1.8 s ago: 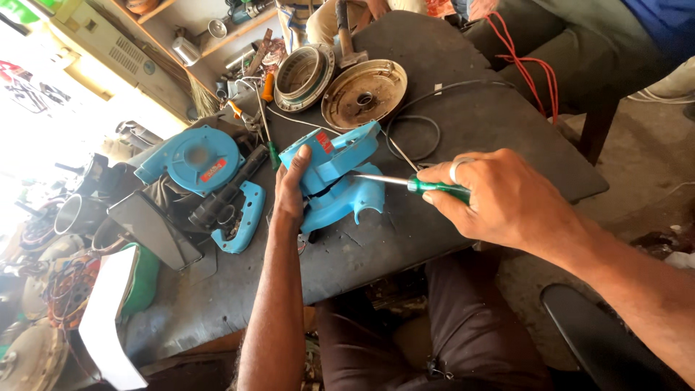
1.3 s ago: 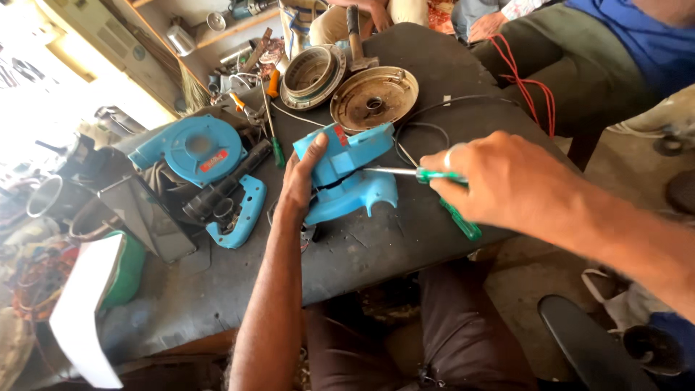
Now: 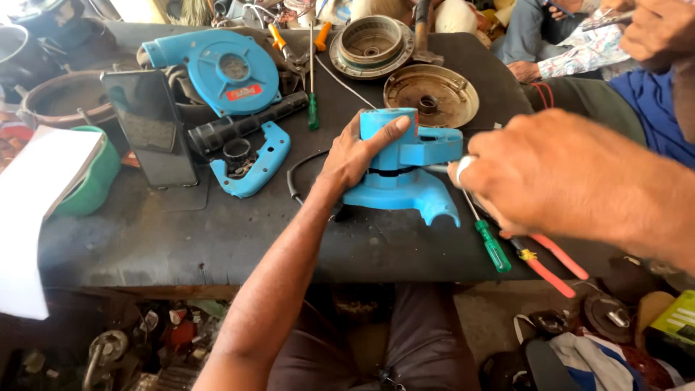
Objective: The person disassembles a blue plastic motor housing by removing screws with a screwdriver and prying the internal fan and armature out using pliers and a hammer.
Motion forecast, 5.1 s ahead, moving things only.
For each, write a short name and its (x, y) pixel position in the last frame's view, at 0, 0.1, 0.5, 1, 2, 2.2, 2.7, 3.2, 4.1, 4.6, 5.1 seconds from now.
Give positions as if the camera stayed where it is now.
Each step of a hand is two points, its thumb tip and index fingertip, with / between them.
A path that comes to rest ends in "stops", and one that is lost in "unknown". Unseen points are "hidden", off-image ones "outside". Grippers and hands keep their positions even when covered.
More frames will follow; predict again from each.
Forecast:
large green-handled screwdriver: (440, 168) (436, 166) (464, 187) (502, 214) (455, 189) (492, 213) (506, 201) (504, 194) stops
blue motor housing with handle and stator: (402, 139) (399, 140) (394, 139) (409, 146) (412, 156) (412, 162) (422, 161) (408, 161) (402, 173) (363, 153) (339, 139)
blue fan casing with white fan and armature: (400, 193) (397, 192) (399, 192) (402, 202) (407, 221) (404, 222) (437, 230) (456, 196) (455, 184) (462, 168) (469, 176)
left hand: (402, 124)/(386, 124) (399, 124)/(388, 123) (396, 129)/(380, 124) (407, 139)/(366, 117) (407, 171)/(390, 130) (413, 173)/(393, 133) (410, 182)/(394, 134) (390, 182)/(404, 155) (415, 201)/(398, 151) (377, 148)/(356, 145) (338, 121)/(348, 148)
right hand: (502, 205)/(487, 181) (497, 189)/(483, 176) (474, 166)/(452, 163) (526, 243)/(519, 209) (478, 199)/(465, 181) (545, 236)/(526, 212) (532, 225)/(545, 196) (497, 162)/(477, 136) (461, 161)/(446, 167) (480, 164)/(456, 164) (468, 173)/(469, 160)

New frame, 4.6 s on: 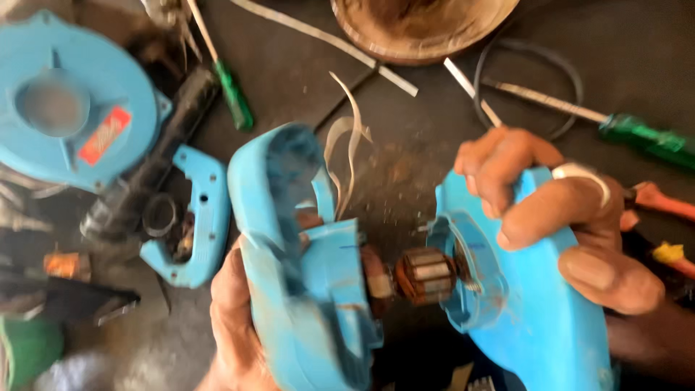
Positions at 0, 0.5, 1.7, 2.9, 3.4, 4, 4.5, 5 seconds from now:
blue motor housing with handle and stator: (302, 266) (257, 228) (246, 236) (211, 243) stops
blue fan casing with white fan and armature: (527, 282) (547, 271) outside outside (369, 357) (427, 343) (440, 336) (451, 359)
left hand: (319, 274)/(290, 231) (219, 241)/(287, 213) (273, 307)/(152, 225) outside/(433, 350) (376, 375)/(369, 333) (396, 343)/(415, 290) (422, 325)/(441, 268) (434, 347)/(434, 278)
right hand: (578, 277)/(510, 254) (544, 260)/(544, 214) outside outside/(604, 357) (474, 342)/(467, 314) (519, 331)/(530, 288) (580, 374)/(654, 280) outside/(672, 348)

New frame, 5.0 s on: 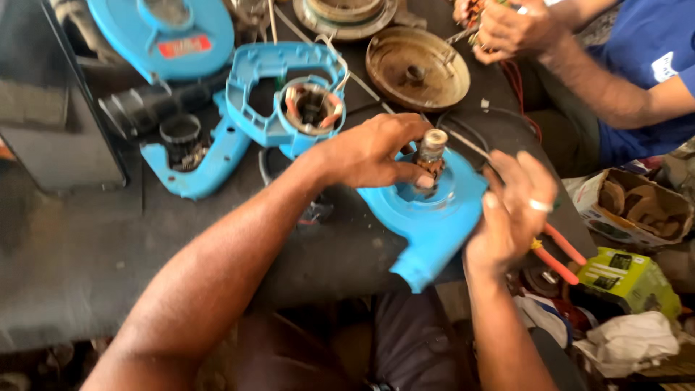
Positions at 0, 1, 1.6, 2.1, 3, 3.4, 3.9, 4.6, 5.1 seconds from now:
blue fan casing with white fan and armature: (429, 206) (427, 185) (409, 167) (411, 175) (413, 190) (414, 192) (430, 204) (436, 215) (424, 220)
orange-red handled pliers: (552, 248) (552, 248) (538, 237) (509, 230) (501, 228) (508, 227) (525, 229) (539, 227) (525, 231)
left hand: (427, 186)/(435, 145) (399, 185)/(397, 152) (405, 180)/(414, 145) (411, 185)/(428, 162) (418, 181)/(436, 162) (418, 178)/(437, 160) (419, 178)/(438, 161) (414, 192)/(434, 179) (414, 195)/(436, 185)
right hand: (493, 200)/(528, 157) (512, 238)/(530, 217) (529, 280)/(557, 281) (520, 279)/(532, 262) (521, 261)/(522, 252) (535, 259)/(531, 236) (547, 250)/(573, 196) (576, 230)/(596, 179) (554, 230)/(572, 186)

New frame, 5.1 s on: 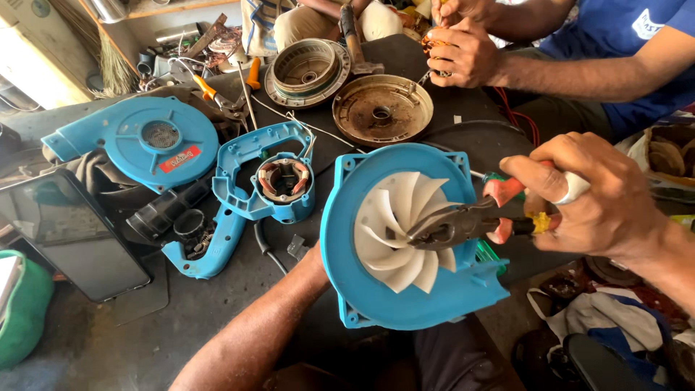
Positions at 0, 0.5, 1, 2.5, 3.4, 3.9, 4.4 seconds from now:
blue fan casing with white fan and armature: (404, 236) (403, 233) (395, 219) (395, 230) (393, 345) outside outside
orange-red handled pliers: (495, 217) (493, 220) (486, 216) (480, 246) (477, 339) outside outside
left hand: (384, 218)/(408, 201) (387, 200)/(411, 184) (369, 184)/(389, 166) (383, 209)/(398, 192) (375, 301)/(373, 271) outside outside
right hand: (529, 207)/(511, 165) (493, 220)/(511, 173) (471, 215)/(504, 178) (504, 277)/(494, 255) (518, 354)/(510, 336) outside outside

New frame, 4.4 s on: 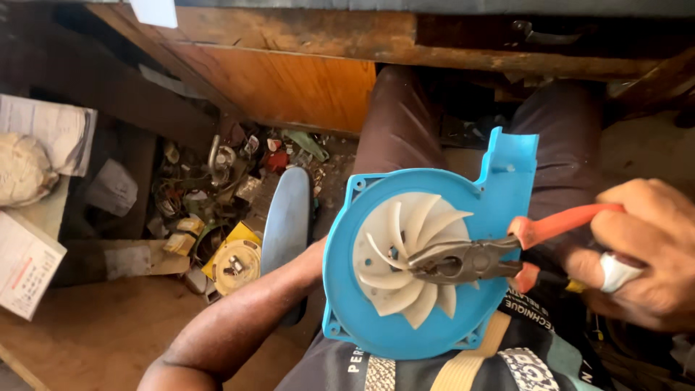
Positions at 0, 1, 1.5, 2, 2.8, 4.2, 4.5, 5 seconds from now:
blue fan casing with white fan and armature: (418, 258) (407, 152) outside outside outside outside outside outside
orange-red handled pliers: (517, 255) (567, 147) outside outside outside outside outside outside
left hand: (388, 255)/(392, 244) (424, 170)/(438, 142) outside outside outside outside outside outside
right hand: (595, 280)/(552, 248) (630, 177)/(610, 144) outside outside outside outside outside outside

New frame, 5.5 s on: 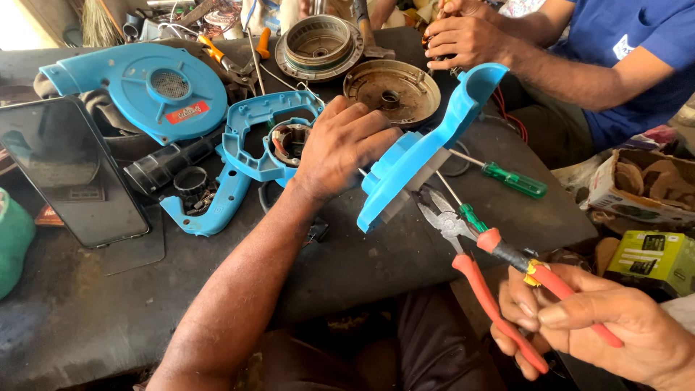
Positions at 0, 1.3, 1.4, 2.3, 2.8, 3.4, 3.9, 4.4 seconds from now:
blue fan casing with white fan and armature: (418, 157) (402, 189) (405, 184) (409, 177) (405, 166) (407, 161) (407, 159) (416, 185)
orange-red handled pliers: (478, 252) (510, 219) (517, 213) (514, 214) (511, 210) (543, 203) (543, 203) (509, 215)
left hand: (391, 152)/(394, 137) (391, 185)/(391, 145) (391, 189)/(392, 148) (384, 202)/(395, 164) (369, 191)/(389, 160) (372, 188)/(387, 160) (369, 187)/(371, 168) (397, 178)/(400, 170)
right hand: (547, 313)/(534, 316) (568, 273)/(545, 253) (576, 252)/(554, 236) (564, 238)/(551, 224) (523, 253)/(523, 222) (448, 185)/(437, 172) (446, 184)/(438, 166) (535, 258)/(537, 237)

